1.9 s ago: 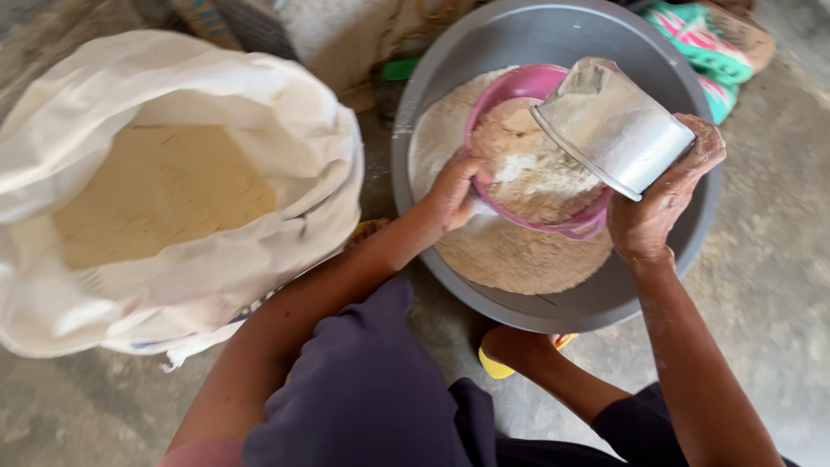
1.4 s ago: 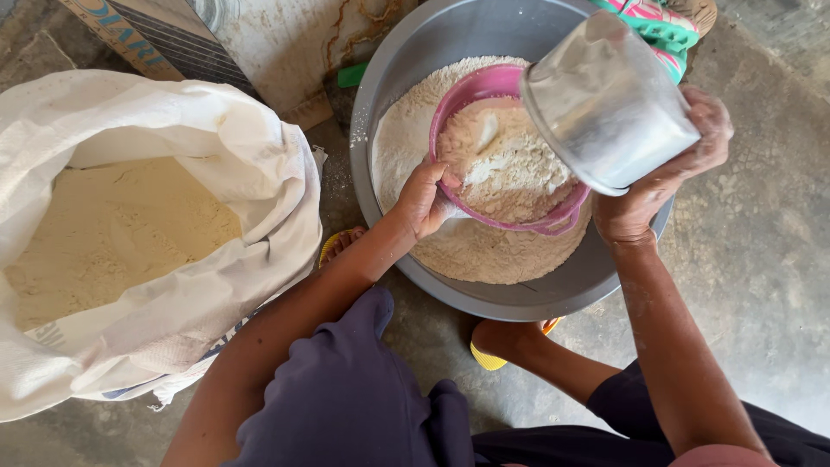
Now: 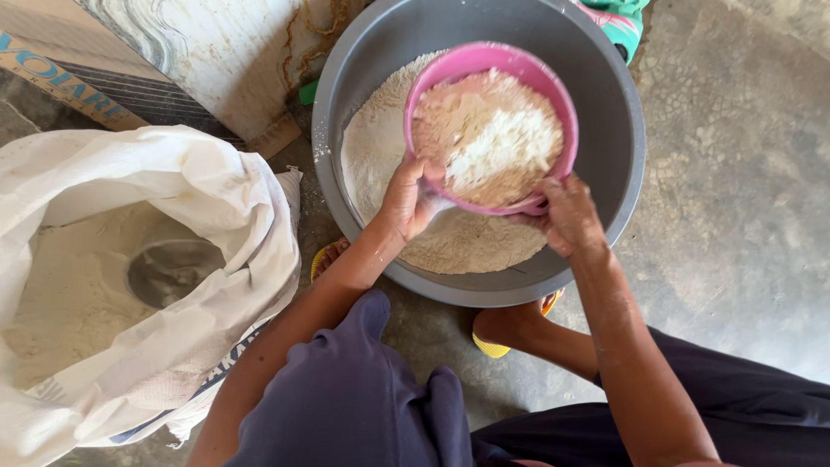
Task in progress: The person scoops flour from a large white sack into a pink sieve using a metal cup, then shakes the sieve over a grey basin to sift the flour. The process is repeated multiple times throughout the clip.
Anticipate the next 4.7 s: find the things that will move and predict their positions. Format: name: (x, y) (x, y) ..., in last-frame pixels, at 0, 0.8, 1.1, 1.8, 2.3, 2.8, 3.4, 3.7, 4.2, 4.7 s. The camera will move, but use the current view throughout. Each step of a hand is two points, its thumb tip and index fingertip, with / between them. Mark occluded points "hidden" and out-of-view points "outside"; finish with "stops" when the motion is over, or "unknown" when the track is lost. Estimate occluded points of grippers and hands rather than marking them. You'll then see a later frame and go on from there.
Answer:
pink plastic sieve: (490, 128) (499, 115) (516, 114) (506, 119) (500, 120) (495, 122) (523, 109) (538, 110) (534, 107) (531, 123)
left hand: (432, 166)/(435, 134) (358, 122)/(408, 108) (364, 126)/(412, 108) (368, 122)/(409, 108) (362, 121)/(404, 105) (363, 123)/(405, 106) (356, 128)/(404, 111) (355, 127)/(403, 110) (352, 127)/(405, 108) (351, 131)/(399, 115)
right hand: (540, 178)/(533, 169) (535, 182)/(553, 154) (536, 186)/(541, 168) (534, 188)/(543, 171) (527, 185)/(550, 160) (533, 188)/(543, 167) (533, 189)/(539, 172) (531, 188)/(545, 165) (533, 188)/(559, 156) (528, 196)/(557, 159)

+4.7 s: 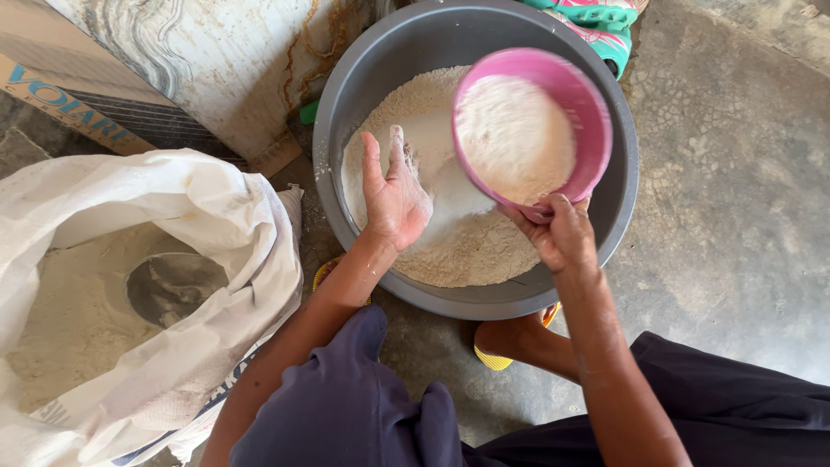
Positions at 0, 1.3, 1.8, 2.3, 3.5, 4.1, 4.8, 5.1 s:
pink plastic sieve: (532, 132) (483, 147) (511, 115) (486, 176) (515, 139) (455, 138) (488, 148) (488, 145)
metal cup: (178, 289) (178, 289) (178, 289) (178, 289) (178, 289) (178, 289) (199, 296) (159, 266)
left hand: (357, 143)/(403, 127) (348, 146)/(400, 127) (331, 151)/(374, 134) (305, 152)/(351, 125) (373, 156)/(405, 156) (411, 180)/(404, 151) (451, 169)/(432, 140) (451, 166)/(437, 136)
right hand: (532, 203)/(558, 167) (533, 202)/(561, 170) (526, 175)/(557, 144) (526, 215)/(545, 188) (521, 209)/(542, 182) (464, 151)/(497, 121) (219, 312)/(179, 250) (138, 287)/(143, 222)

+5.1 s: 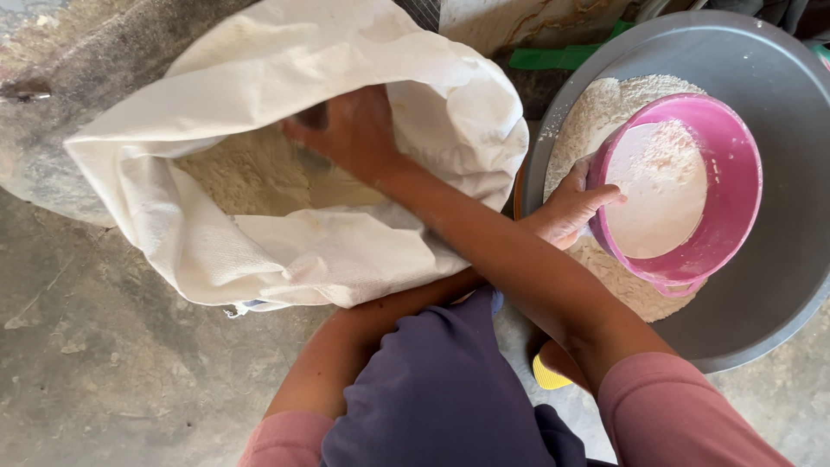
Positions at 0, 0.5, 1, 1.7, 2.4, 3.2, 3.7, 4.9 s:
pink plastic sieve: (677, 191) (683, 195) (698, 191) (676, 177) (657, 168) (655, 164) (658, 169) (704, 148)
metal cup: (313, 130) (266, 164) (240, 182) (394, 144) (755, 170) (770, 162) (793, 126) (342, 154)
left hand: (630, 190)/(619, 150) (641, 196)/(626, 152) (646, 193)/(632, 149) (629, 177)/(624, 131) (594, 181)/(602, 145) (584, 168)/(592, 160) (595, 170)/(602, 153) (628, 151)/(615, 109)
right hand: (283, 138)/(314, 78) (291, 212)/(292, 127) (264, 186)/(290, 188) (458, 173)/(451, 153) (740, 215)/(828, 180) (817, 186)/outside (813, 190)/outside (706, 227)/(692, 212)

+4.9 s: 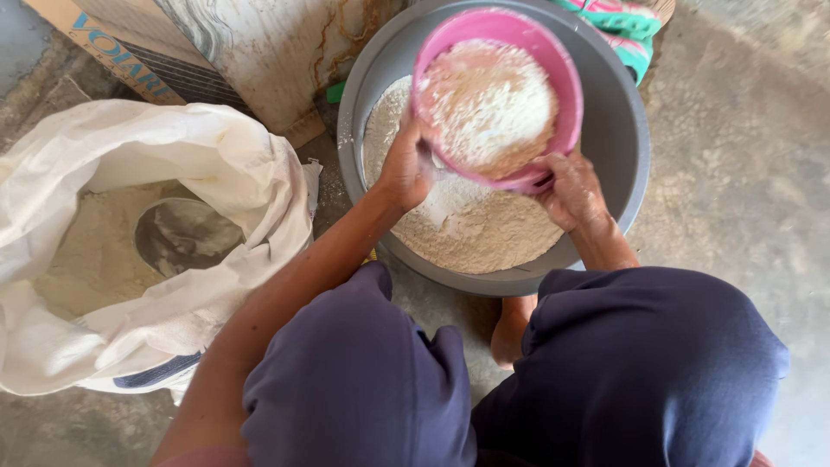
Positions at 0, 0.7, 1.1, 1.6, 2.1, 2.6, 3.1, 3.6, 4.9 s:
pink plastic sieve: (497, 97) (511, 121) (546, 108) (549, 119) (559, 112) (561, 116) (543, 107) (538, 115) (550, 109)
left hand: (431, 128)/(418, 100) (398, 129)/(439, 122) (395, 130)/(430, 115) (397, 135)/(432, 123) (399, 136)/(435, 125) (398, 138)/(434, 127) (391, 123)/(424, 108) (393, 125)/(425, 113) (392, 124)/(426, 116)
right hand: (542, 157)/(532, 149) (554, 182)/(551, 161) (560, 183)/(559, 167) (559, 189)/(566, 165) (560, 190)/(574, 164) (563, 190)/(579, 161) (557, 179)/(575, 147) (558, 185)/(577, 153) (552, 186)/(567, 165)

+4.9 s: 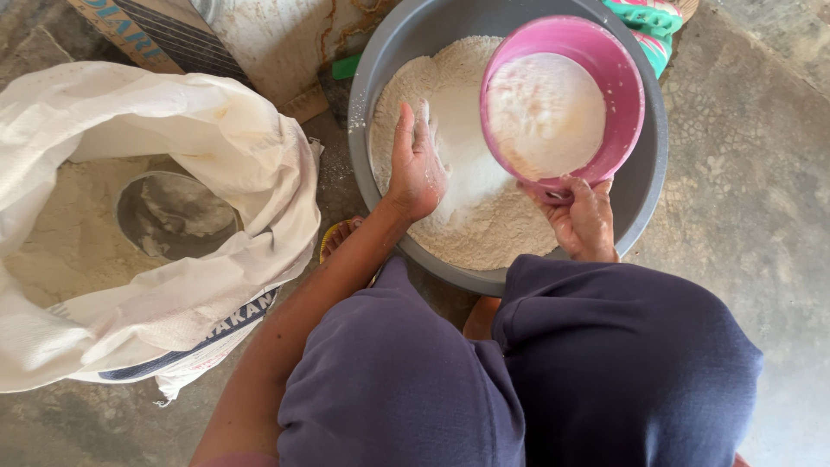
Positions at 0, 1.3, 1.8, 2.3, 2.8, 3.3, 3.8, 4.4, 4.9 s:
pink plastic sieve: (562, 105) (530, 116) (496, 124) (499, 118) (522, 132) (529, 139) (516, 134) (519, 126) (508, 122)
metal cup: (178, 218) (178, 218) (178, 218) (178, 218) (197, 229) (157, 247) (191, 247) (176, 253) (181, 185)
left hand: (399, 110)/(432, 102) (398, 109)/(443, 102) (447, 156)/(445, 132) (462, 149)/(456, 127) (481, 155)/(464, 141) (487, 158)/(475, 133) (476, 160)/(461, 134) (479, 153)/(460, 126) (468, 148)/(455, 125)
right hand: (556, 185)/(572, 165) (557, 185)/(575, 153) (552, 148)/(573, 99) (200, 216)/(166, 180) (217, 233)/(163, 193) (190, 251)/(138, 243) (221, 264)/(200, 218) (202, 236)/(216, 238) (222, 182)/(236, 169)

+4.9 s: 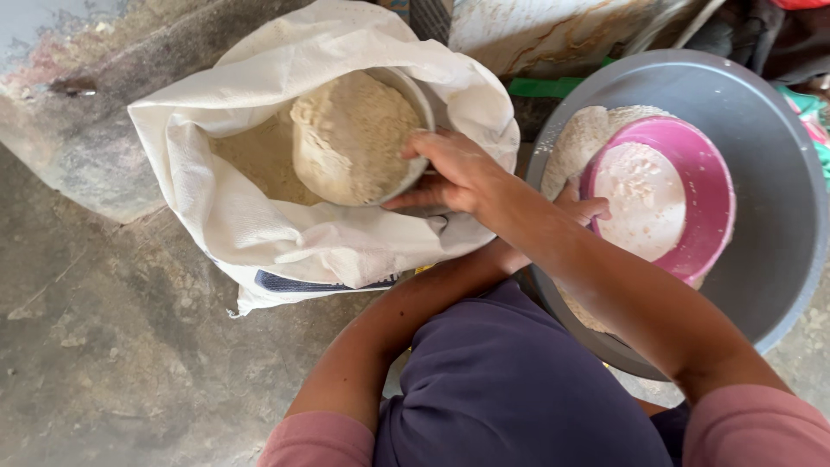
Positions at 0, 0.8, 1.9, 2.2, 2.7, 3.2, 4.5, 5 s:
pink plastic sieve: (658, 202) (638, 195) (637, 195) (640, 195) (642, 199) (635, 196) (661, 207) (658, 227)
metal cup: (363, 137) (710, 177) (767, 181) (752, 194) (753, 180) (359, 167) (350, 175) (350, 175)
left hand: (608, 210)/(594, 181) (584, 205)/(583, 173) (573, 207)/(582, 180) (573, 207)/(582, 181) (575, 209)/(585, 183) (573, 198)/(578, 178) (556, 152)/(588, 159) (561, 162)/(581, 177)
right hand: (402, 150)/(405, 141) (721, 207)/(775, 165) (753, 204)/outside (758, 215)/outside (807, 221)/outside (412, 165)/(402, 119) (744, 267)/(723, 250) (740, 283)/(716, 265)

